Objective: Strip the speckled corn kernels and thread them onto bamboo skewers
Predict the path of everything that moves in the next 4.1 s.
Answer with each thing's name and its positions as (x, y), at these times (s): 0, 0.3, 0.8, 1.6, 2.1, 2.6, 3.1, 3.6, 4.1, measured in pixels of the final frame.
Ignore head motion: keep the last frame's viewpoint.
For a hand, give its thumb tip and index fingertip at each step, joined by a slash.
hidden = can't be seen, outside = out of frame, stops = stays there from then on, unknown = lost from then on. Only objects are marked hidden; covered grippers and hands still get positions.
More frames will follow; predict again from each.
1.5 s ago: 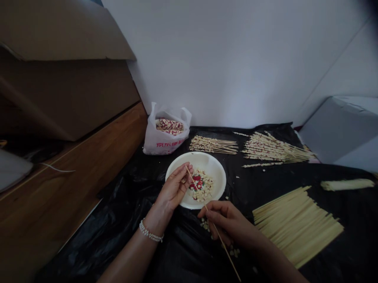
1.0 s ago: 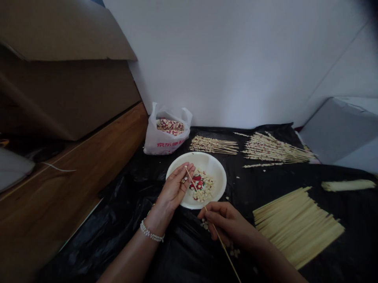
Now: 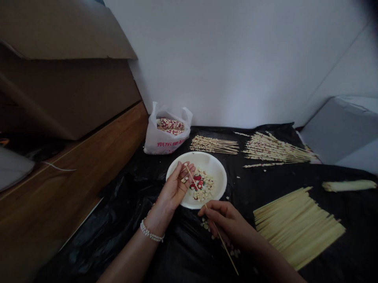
bamboo skewer: (211, 215) (209, 216) (212, 208) (213, 203) (213, 211) (211, 218) stops
handful of speckled corn kernels: (184, 179) (183, 180) (192, 186) (194, 182) (186, 182) (182, 181) (183, 181) stops
left hand: (182, 164)/(188, 163) (184, 166)/(186, 164) (200, 175)/(203, 174) (197, 186)/(199, 169) (191, 171)/(191, 163) (187, 169)/(187, 162) (186, 168)/(185, 161) (189, 168)/(190, 163) (184, 167)/(188, 164)
right hand: (204, 208)/(199, 217) (202, 209)/(197, 218) (206, 202)/(200, 210) (208, 199)/(203, 206) (206, 203)/(202, 213) (204, 210)/(201, 221) stops

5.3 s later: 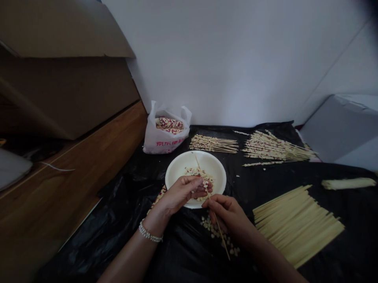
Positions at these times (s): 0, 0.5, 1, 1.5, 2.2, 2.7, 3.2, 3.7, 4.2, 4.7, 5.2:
bamboo skewer: (211, 204) (212, 203) (213, 211) (211, 217) (214, 218) (214, 216) (212, 217) (213, 213) (213, 209) (214, 208) (218, 203)
handful of speckled corn kernels: (194, 191) (194, 186) (186, 176) (180, 180) (179, 180) (180, 178) (181, 180) hidden hidden hidden hidden
left hand: (204, 179)/(208, 184) (202, 175)/(205, 176) (193, 179)/(193, 165) (186, 168)/(185, 161) (185, 167)/(184, 160) (181, 164)/(185, 162) (184, 166)/(187, 165) (197, 173)/(199, 174) (206, 184)/(208, 186) (188, 186)/(191, 161) (196, 174)/(198, 169)
right hand: (207, 199)/(203, 208) (207, 198)/(203, 207) (207, 201)/(203, 211) (203, 209)/(199, 219) (204, 207)/(201, 220) (204, 206)/(200, 217) (204, 207)/(200, 218) (206, 203)/(200, 211) (206, 201)/(200, 208) (208, 199)/(201, 206) (213, 195)/(206, 200)

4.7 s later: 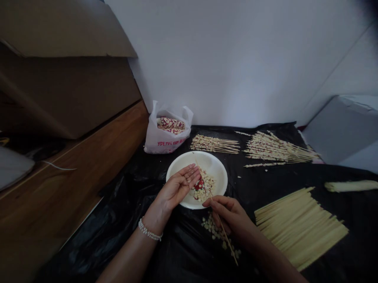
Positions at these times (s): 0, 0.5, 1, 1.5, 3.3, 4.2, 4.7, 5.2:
bamboo skewer: (216, 209) (220, 204) (219, 202) (219, 203) (217, 213) (218, 217) (216, 218) (215, 219)
left hand: (189, 187)/(193, 162) (197, 175)/(200, 169) (214, 200)/(214, 196) (216, 211)/(208, 203) (188, 171)/(191, 165) (186, 172)/(188, 164) (186, 169)/(186, 161) (184, 172)/(184, 161)
right hand: (209, 200)/(202, 207) (214, 196)/(207, 201) (214, 196)/(209, 205) (214, 197)/(208, 204) (210, 203)/(204, 213) (209, 205)/(204, 214) (208, 209)/(203, 219) (206, 210)/(202, 220)

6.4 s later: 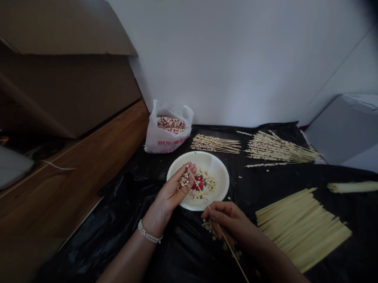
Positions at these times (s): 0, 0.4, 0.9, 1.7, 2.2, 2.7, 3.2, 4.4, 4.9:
bamboo skewer: (216, 220) (216, 220) (215, 214) (218, 208) (216, 219) stops
handful of speckled corn kernels: (184, 181) (184, 181) (190, 186) (190, 182) (185, 184) stops
left hand: (188, 171)/(188, 162) (187, 171)/(186, 162) (193, 189)/(192, 172) (196, 182)/(198, 167) (190, 171)/(191, 166) (188, 171)/(188, 164) (188, 170)/(187, 163) (186, 167)/(187, 163) (189, 167)/(190, 167)
right hand: (207, 210)/(202, 219) (207, 210)/(202, 220) (208, 204)/(201, 210) (212, 200)/(205, 206) (208, 208)/(203, 217) (207, 210)/(202, 220) (207, 211)/(203, 221) (207, 209)/(202, 220) (206, 208)/(201, 218)

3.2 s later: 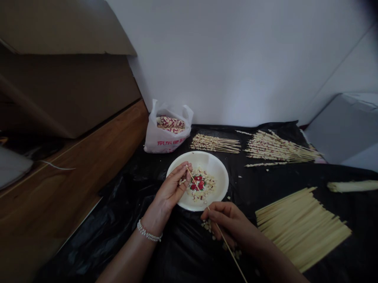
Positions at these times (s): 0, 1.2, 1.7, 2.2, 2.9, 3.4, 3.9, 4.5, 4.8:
bamboo skewer: (214, 220) (216, 220) (214, 220) (215, 219) (220, 210) (217, 216) (214, 218) stops
handful of speckled corn kernels: (182, 182) (184, 180) (184, 182) (188, 184) (191, 186) (187, 183) (181, 182) stops
left hand: (187, 170)/(187, 163) (186, 167)/(186, 163) (189, 167)/(189, 167) (194, 172)/(195, 171) (198, 182)/(201, 171) (192, 174)/(193, 167) (186, 169)/(185, 163) stops
right hand: (206, 211)/(202, 220) (207, 209)/(202, 220) (206, 208)/(200, 218) (207, 205)/(201, 213) (212, 197)/(205, 203) (209, 203)/(203, 210) (206, 210)/(201, 219) stops

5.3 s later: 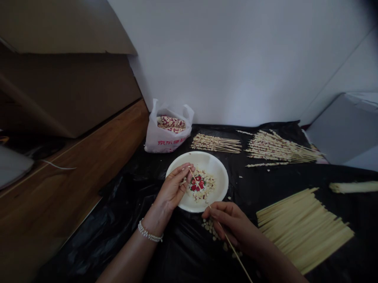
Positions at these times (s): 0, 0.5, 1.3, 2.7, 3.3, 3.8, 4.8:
handful of speckled corn kernels: (182, 182) (183, 182) (189, 187) (184, 182) stops
left hand: (189, 170)/(189, 165) (187, 167)/(188, 164) (199, 176)/(199, 174) (188, 170)/(189, 163) stops

